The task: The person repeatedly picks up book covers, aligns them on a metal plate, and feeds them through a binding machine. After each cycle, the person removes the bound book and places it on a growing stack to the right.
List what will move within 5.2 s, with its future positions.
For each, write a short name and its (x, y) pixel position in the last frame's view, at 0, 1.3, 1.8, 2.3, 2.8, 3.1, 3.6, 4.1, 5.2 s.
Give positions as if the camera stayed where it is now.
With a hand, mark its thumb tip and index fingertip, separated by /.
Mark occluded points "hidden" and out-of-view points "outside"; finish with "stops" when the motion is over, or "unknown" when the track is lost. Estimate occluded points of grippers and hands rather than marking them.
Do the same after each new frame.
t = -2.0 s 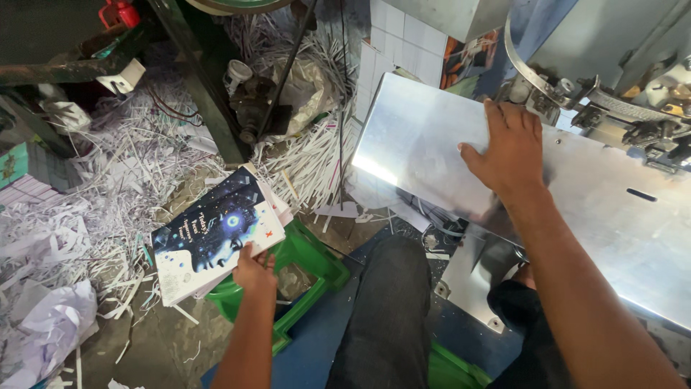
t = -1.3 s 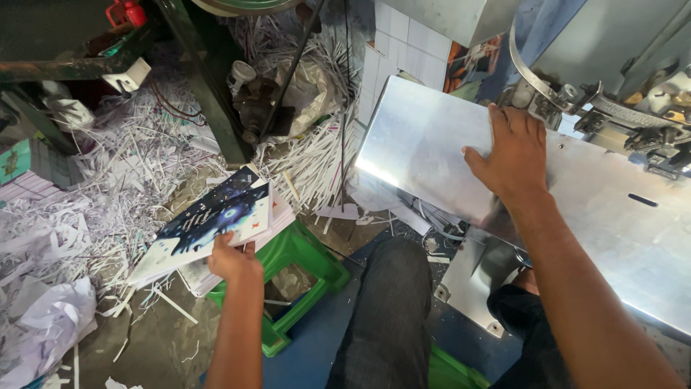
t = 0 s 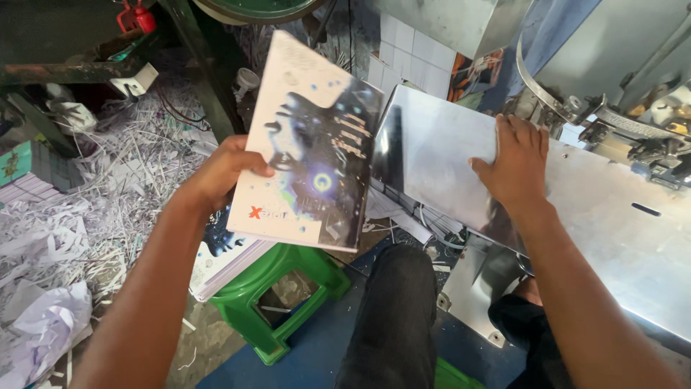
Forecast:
notebook with blue face cover: (308, 146) (385, 157) (404, 153) (404, 147) (403, 136) (385, 122) (358, 101) (370, 116) (434, 154)
left hand: (268, 172)/(277, 162) (344, 130)/(349, 108) (354, 123)/(355, 106) (326, 124)/(329, 124) (338, 159)/(339, 142) (321, 156)/(320, 140) (287, 123)/(288, 108) (279, 61)/(300, 79) (384, 96)/(383, 86)
right hand: (471, 164)/(500, 118) (446, 182)/(437, 170) (454, 182)/(447, 170) (461, 179)/(458, 165) (460, 173)/(457, 163) (456, 172)/(468, 132) (441, 181)/(434, 168) (445, 168)/(441, 150) (517, 146)/(509, 149)

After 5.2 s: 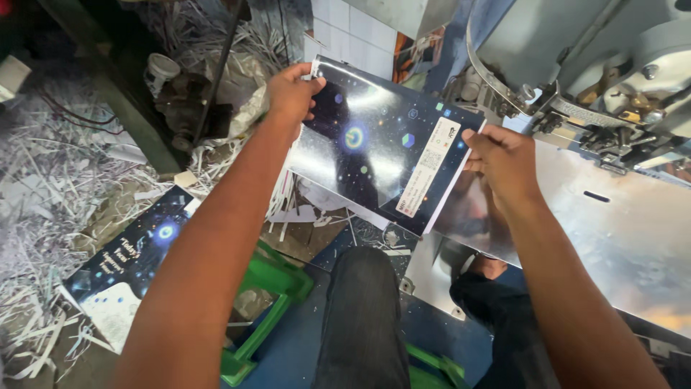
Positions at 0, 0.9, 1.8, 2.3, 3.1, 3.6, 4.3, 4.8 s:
notebook with blue face cover: (383, 146) (392, 157) (442, 176) (475, 185) (508, 198) (513, 199) (515, 203) (518, 205)
left hand: (323, 83)/(321, 72) (329, 97)/(320, 93) (379, 113)/(363, 114) (412, 122)/(395, 122) (443, 134)/(427, 136) (448, 135)/(431, 138) (450, 138)/(432, 142) (453, 139)/(434, 133)
right hand: (468, 133)/(460, 135) (476, 137)/(473, 147) (536, 162)/(536, 169) (576, 170)/(578, 182) (612, 186)/(617, 204) (616, 191)/(638, 168) (622, 194)/(631, 179) (621, 197)/(629, 182)

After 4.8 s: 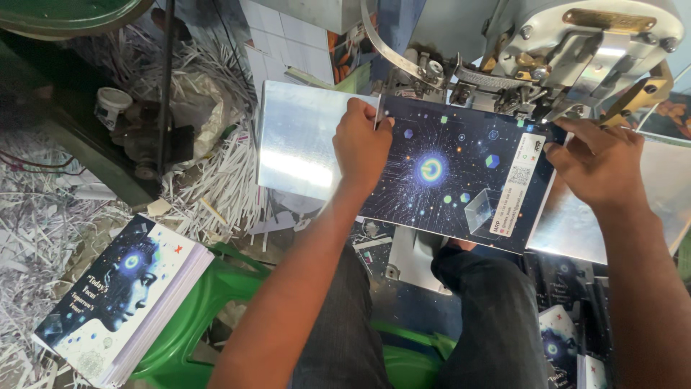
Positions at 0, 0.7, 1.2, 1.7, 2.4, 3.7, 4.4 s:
notebook with blue face cover: (462, 173) (494, 181) (511, 183) (515, 186) (554, 196) (581, 199) (588, 201)
left hand: (391, 119)/(371, 117) (419, 136)/(425, 115) (432, 138)/(438, 119) (434, 148)/(440, 123) (471, 158)/(479, 128) (497, 166)/(505, 140) (500, 165)/(510, 138)
right hand: (554, 149)/(559, 133) (594, 162)/(605, 148) (611, 158)/(621, 144) (614, 164)/(627, 146) (595, 158)/(600, 139) (564, 155)/(574, 136) (567, 157)/(573, 131)

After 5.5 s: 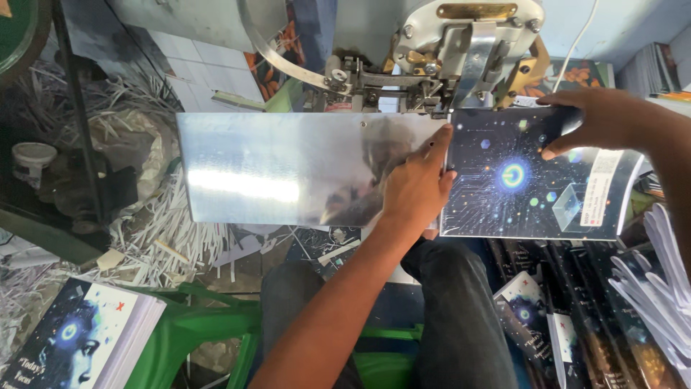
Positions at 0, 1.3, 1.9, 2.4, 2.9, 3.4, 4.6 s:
notebook with blue face cover: (542, 173) outside (649, 157) (619, 159) (620, 174) (615, 184) outside
left hand: (452, 176)/(446, 127) (515, 191)/(521, 195) (530, 189)/(534, 189) (560, 154)/(557, 184) (555, 161)/(546, 189) (553, 159)/(546, 184) (546, 171)/(557, 178)
right hand: (550, 160)/(543, 102) outside (632, 181)/(639, 152) (558, 191)/(571, 168) (589, 209)/(606, 179) (659, 238)/(649, 234) outside

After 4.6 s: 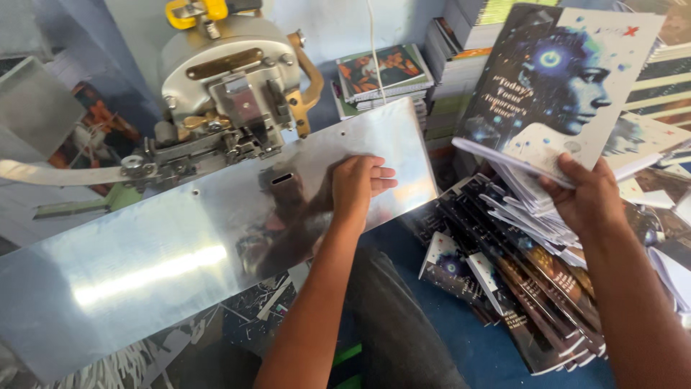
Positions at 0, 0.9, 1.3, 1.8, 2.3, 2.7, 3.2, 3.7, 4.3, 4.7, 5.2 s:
notebook with blue face cover: (559, 92) (605, 135) (594, 148) (593, 142) (593, 142) (593, 142) (593, 142) hidden hidden hidden hidden
left hand: (368, 163)/(381, 164) (362, 163)/(376, 166) (361, 163)/(375, 167) (361, 164)/(375, 168) (373, 164)/(379, 164) (344, 175)/(358, 178) (253, 215)/(254, 209) (189, 264)/(144, 256) (128, 287)/(119, 266) (101, 311)/(110, 285) (66, 363)/(50, 351)
right hand: (567, 156)/(568, 143) (595, 151)/(589, 157) (578, 170)/(589, 188) (673, 130)/(655, 139) (649, 80)/(661, 69) (490, 102)/(498, 79) (352, 167)/(340, 145) (268, 215)/(246, 199) (187, 247)/(160, 240) (128, 256)/(81, 239) (90, 276)/(59, 230)

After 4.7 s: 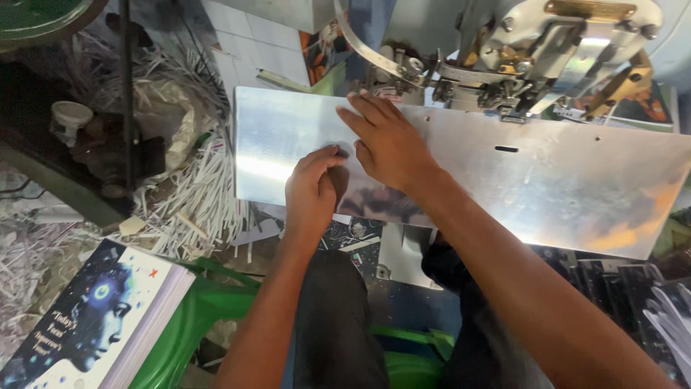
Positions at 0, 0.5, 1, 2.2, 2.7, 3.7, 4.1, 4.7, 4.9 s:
notebook with blue face cover: (86, 319) (86, 319) (86, 319) (87, 336) (96, 331) (76, 348) (56, 300) (78, 215) (125, 197)
left hand: (321, 174)/(339, 159) (268, 196)/(265, 179) (198, 276)/(152, 250) (129, 310)/(167, 314) (156, 304)/(176, 310) (129, 324)/(115, 331) (114, 296)/(100, 298) (113, 254)/(94, 228) (135, 240)/(129, 210)
right hand: (359, 145)/(342, 110) (321, 142)/(331, 93) (322, 140)/(331, 92) (321, 140)/(329, 91) (320, 140)/(328, 91) (322, 140)/(330, 89) (323, 138)/(331, 88) (328, 137)/(335, 86) (331, 136)/(338, 85)

